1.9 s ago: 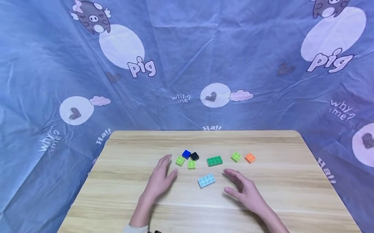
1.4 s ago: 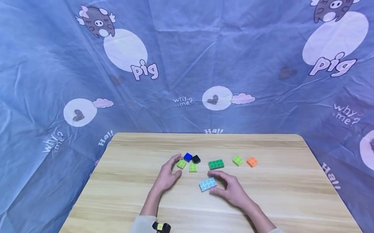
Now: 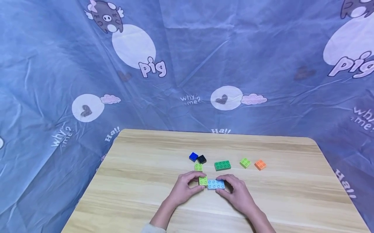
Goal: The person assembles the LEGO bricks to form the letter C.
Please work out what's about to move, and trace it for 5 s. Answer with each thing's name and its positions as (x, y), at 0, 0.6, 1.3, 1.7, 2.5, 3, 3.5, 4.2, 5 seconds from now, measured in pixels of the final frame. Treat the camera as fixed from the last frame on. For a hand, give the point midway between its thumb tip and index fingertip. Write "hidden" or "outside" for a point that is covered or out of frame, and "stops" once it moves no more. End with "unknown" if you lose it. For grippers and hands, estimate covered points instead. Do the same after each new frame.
lime green 2x2 brick: (203, 181) (210, 183) (209, 183) (209, 184) (211, 184) (209, 183) stops
left hand: (209, 184) (216, 186) (217, 186) (217, 188) (218, 187) (217, 187) (217, 187) (215, 187) (219, 185)

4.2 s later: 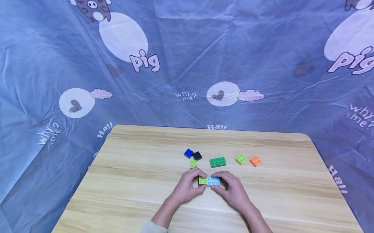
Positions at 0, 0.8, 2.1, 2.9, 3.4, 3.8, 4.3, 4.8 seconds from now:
orange 2x2 brick: (255, 161) (255, 161) (255, 161) (257, 165) (241, 173) (230, 181) (224, 184) (223, 184)
right hand: (215, 184) (215, 184) (261, 160) (260, 165) (243, 175) (232, 183) (226, 186) (225, 185)

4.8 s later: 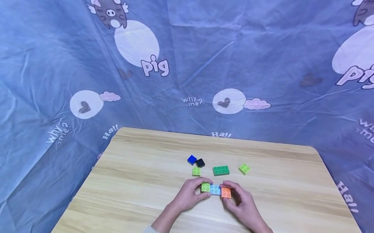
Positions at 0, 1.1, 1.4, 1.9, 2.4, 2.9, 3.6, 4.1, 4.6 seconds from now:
left hand: (216, 191) (217, 192) (217, 192) (217, 192) (217, 191) (217, 191) (200, 171) (203, 175) (205, 175)

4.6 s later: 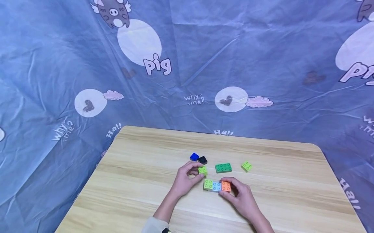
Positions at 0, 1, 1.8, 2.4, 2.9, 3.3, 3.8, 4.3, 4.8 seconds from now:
lime green 2x2 brick: (202, 171) (208, 181) stops
left hand: (207, 172) (214, 184) stops

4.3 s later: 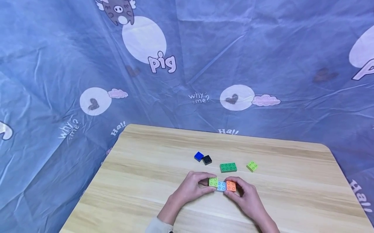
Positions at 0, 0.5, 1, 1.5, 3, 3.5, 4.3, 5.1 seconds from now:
dark blue 2x2 brick: (199, 157) (199, 157) (199, 157) (199, 157) (199, 157) (200, 158) (198, 160) (207, 168)
left hand: (221, 185) (221, 185) (222, 186) (224, 184) (202, 155) (205, 160) (206, 161) (213, 170)

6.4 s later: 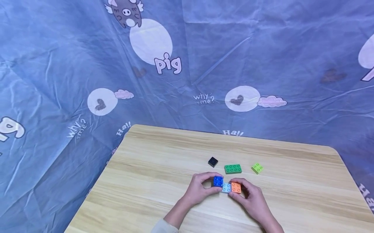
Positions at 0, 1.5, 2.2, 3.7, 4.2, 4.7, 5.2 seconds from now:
left hand: (226, 184) (227, 185) (227, 183) (231, 184) (213, 156) (219, 161) (219, 163)

